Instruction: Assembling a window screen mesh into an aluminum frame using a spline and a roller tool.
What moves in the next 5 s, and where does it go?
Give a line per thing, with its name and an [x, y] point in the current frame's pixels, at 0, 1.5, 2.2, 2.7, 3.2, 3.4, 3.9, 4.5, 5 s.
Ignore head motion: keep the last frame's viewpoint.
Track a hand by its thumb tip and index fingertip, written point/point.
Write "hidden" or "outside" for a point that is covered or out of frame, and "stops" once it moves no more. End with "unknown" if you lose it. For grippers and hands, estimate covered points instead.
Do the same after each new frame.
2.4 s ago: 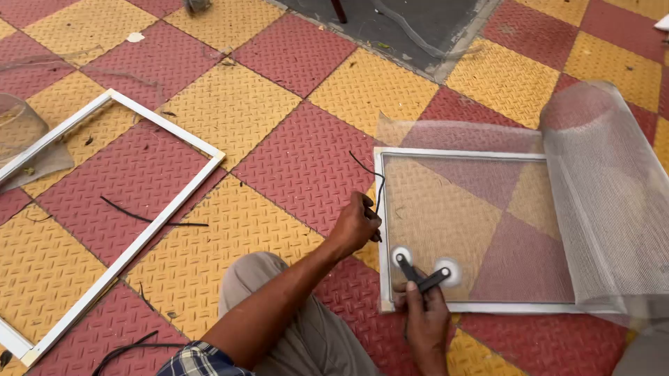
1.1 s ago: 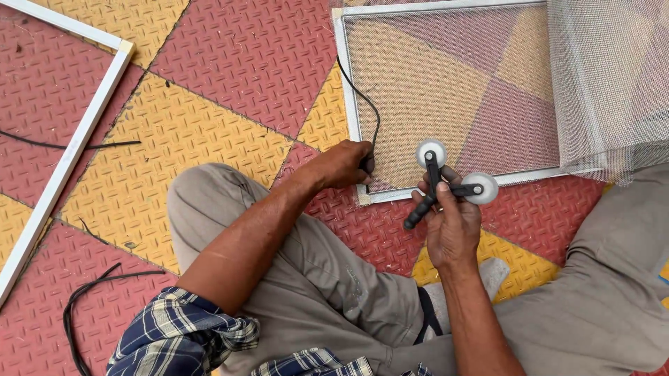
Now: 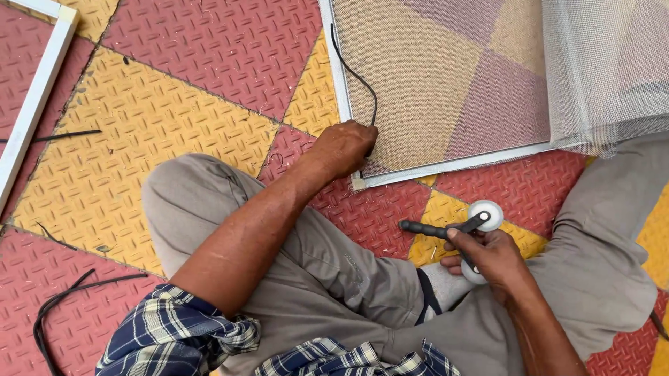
black spline roller with two white wheels: [460, 232] [406, 216] [413, 205] [414, 189] [405, 161] [403, 162] [407, 134] [420, 215] [415, 210]
black rubber spline cord: [368, 89] [372, 89] [375, 87] [368, 79] [377, 77] [377, 77] [377, 77] [393, 98] [392, 97]
left hand: [358, 152]/[365, 141] [366, 148]/[371, 141] [367, 154]/[373, 141] [385, 116]/[368, 101] [425, 156]/[411, 153] [422, 158]/[415, 149] [422, 86]/[412, 102] [375, 151]/[380, 136] [373, 148]/[378, 138]
right hand: [454, 234]/[449, 234] [391, 212]/[388, 209] [396, 205]/[396, 189] [398, 192]/[396, 192] [398, 197]/[401, 175] [397, 196]/[402, 181] [391, 139]/[387, 156] [403, 216]/[407, 194] [397, 212]/[399, 190]

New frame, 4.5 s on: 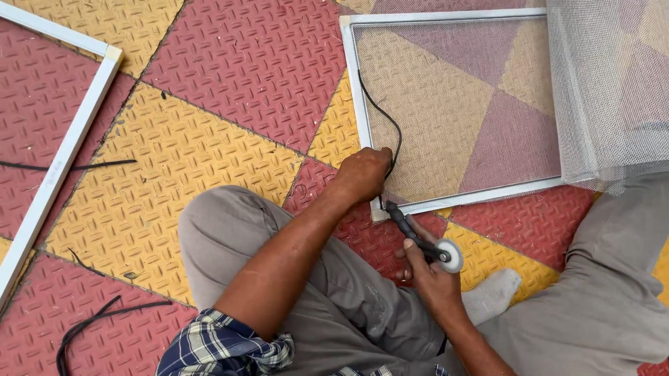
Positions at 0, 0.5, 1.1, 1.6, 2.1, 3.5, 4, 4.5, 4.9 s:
black spline roller with two white wheels: [422, 241] [417, 236] [417, 216] [418, 166] [437, 226] [420, 182] [428, 228] [427, 227] [416, 191]
black rubber spline cord: [395, 125] [393, 124] [390, 118] [403, 113] [400, 116] [402, 120] [397, 123] [397, 126] [408, 127]
left hand: [377, 176]/[382, 162] [375, 173]/[380, 164] [375, 169]/[379, 158] [392, 153]/[394, 151] [384, 163]/[390, 155] [387, 160]/[390, 155] [376, 178]/[384, 161] [379, 167]/[384, 160] [389, 167]/[393, 161]
right hand: [407, 243]/[410, 220] [400, 238]/[401, 216] [398, 219]/[399, 203] [407, 180]/[407, 186] [420, 225]/[420, 206] [406, 194]/[404, 190] [417, 228]/[411, 216] [414, 225]/[411, 220] [406, 202]/[408, 207]

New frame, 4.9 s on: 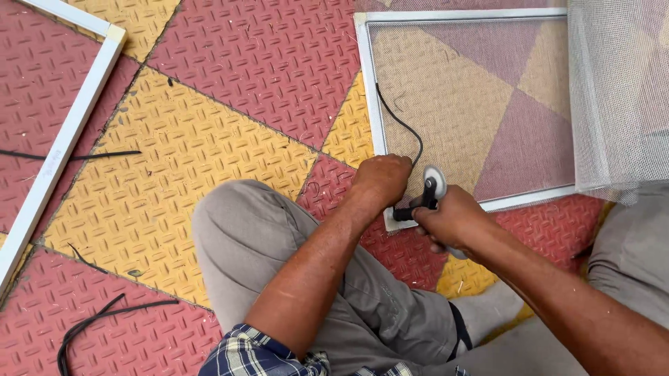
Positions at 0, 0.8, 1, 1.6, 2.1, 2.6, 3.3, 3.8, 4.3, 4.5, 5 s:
black spline roller with two white wheels: [424, 202] [473, 242] [444, 241] [409, 251] [441, 244] [438, 248] [420, 249] [414, 251] [417, 247] stops
white aluminum screen frame with mesh fitted: [489, 112] [489, 112] [489, 112] [489, 112] [489, 112] [489, 112] [489, 112] [489, 112] [489, 112] [489, 112] [477, 124]
partly rolled gray mesh sheet: [612, 99] [612, 99] [612, 99] [612, 99] [612, 99] [612, 99] [612, 99] [612, 99] [612, 99] [612, 99] [603, 110]
left hand: [396, 175]/[399, 168] [388, 208]/[387, 164] [385, 215]/[385, 166] [384, 218]/[379, 159] [390, 228]/[377, 161] [366, 210]/[374, 158] [376, 227]/[375, 161] [381, 223]/[374, 161] [386, 204]/[373, 156] [378, 202]/[373, 154] [379, 201]/[373, 155]
right hand: [414, 214]/[416, 219] [459, 254]/[462, 236] [431, 253]/[439, 240] [418, 274]/[412, 251] [445, 262]/[442, 242] [443, 264]/[438, 246] [424, 264]/[420, 246] [421, 270]/[414, 248] [422, 265]/[415, 243] stops

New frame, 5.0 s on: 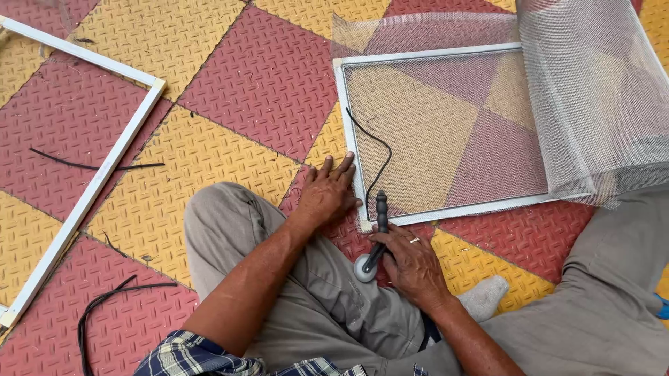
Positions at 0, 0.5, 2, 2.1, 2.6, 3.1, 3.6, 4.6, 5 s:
black spline roller with two white wheels: [377, 240] [382, 260] [432, 257] [430, 262] [428, 266] [424, 261] [432, 244] [417, 237] [434, 239]
black rubber spline cord: [389, 148] [381, 165] [382, 174] [378, 175] [386, 179] [385, 177] [380, 175] stops
white aluminum screen frame with mesh fitted: [452, 135] [442, 145] stops
partly rolled gray mesh sheet: [580, 110] [572, 108] [567, 129] stops
left hand: [359, 206]/[352, 166] [358, 240]/[345, 186] [363, 238]/[367, 221] [364, 238]/[367, 224] [370, 236]/[375, 225] [393, 209]/[379, 203] [442, 213]/[434, 209] [432, 214]/[408, 212] [411, 193]/[396, 211]
right hand: [385, 257]/[374, 235] [389, 275]/[381, 254] [431, 265]/[421, 246] [430, 269]/[420, 254] [426, 270]/[419, 264] [419, 269]/[423, 289] [422, 267]/[429, 289] [423, 244]/[421, 238] [418, 246]/[424, 225]

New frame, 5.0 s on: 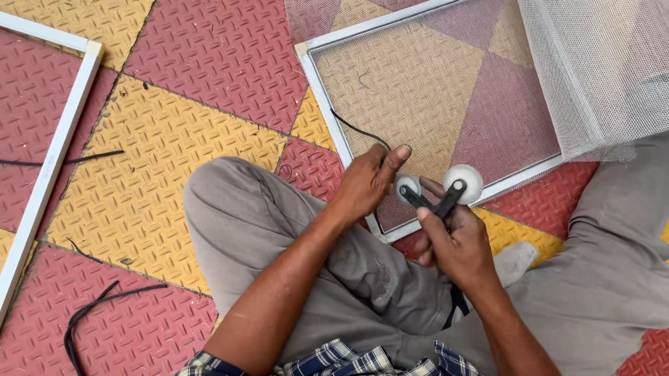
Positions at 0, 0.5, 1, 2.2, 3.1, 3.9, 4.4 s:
black spline roller with two white wheels: [437, 204] [405, 236] [414, 217] [414, 215] [421, 216] [412, 227] [409, 220]
black rubber spline cord: [376, 139] [388, 149] [397, 143] [390, 128] [394, 134] [390, 134] [403, 140]
white aluminum screen frame with mesh fitted: [450, 104] [451, 109] [452, 100] [438, 91] stops
partly rolled gray mesh sheet: [583, 76] [589, 83] [602, 66] [566, 48] stops
left hand: [410, 154]/[390, 173] [377, 209]/[373, 192] [384, 186]/[384, 183] [391, 183]/[384, 172] [389, 194]/[387, 175] [382, 182]/[382, 177] [378, 183]/[379, 175]
right hand: [421, 214]/[423, 186] [398, 252]/[412, 255] [408, 234]/[420, 233] [399, 220]/[416, 234] [404, 222]/[414, 219] [397, 235]/[400, 222] [391, 221]/[397, 217]

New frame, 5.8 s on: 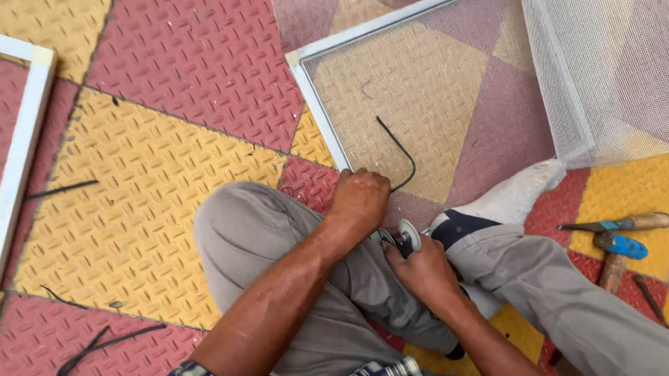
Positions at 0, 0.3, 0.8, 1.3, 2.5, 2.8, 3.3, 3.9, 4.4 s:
black spline roller with two white wheels: [402, 242] [406, 246] [398, 247] [399, 251] [401, 254] [404, 259] [404, 255] [390, 214] [376, 181]
black rubber spline cord: [410, 160] [404, 145] [345, 166] [342, 157] [340, 162] [340, 160] [342, 163] [341, 162] [340, 153]
left hand: [377, 199]/[378, 193] [371, 180]/[373, 173] [327, 94]/[314, 81] [320, 80]/[305, 67] [311, 77]/[297, 69] [310, 74]/[297, 69] [311, 76]/[298, 70] [310, 71]/[298, 67] [313, 72]/[299, 64]
right hand: [386, 248]/[396, 247] [396, 256]/[397, 240] [389, 253]/[404, 246] [388, 261]/[399, 251] [385, 253]/[407, 252] [387, 260]/[400, 261] [385, 254]/[390, 244] [373, 219]/[376, 214] [363, 192]/[375, 190]

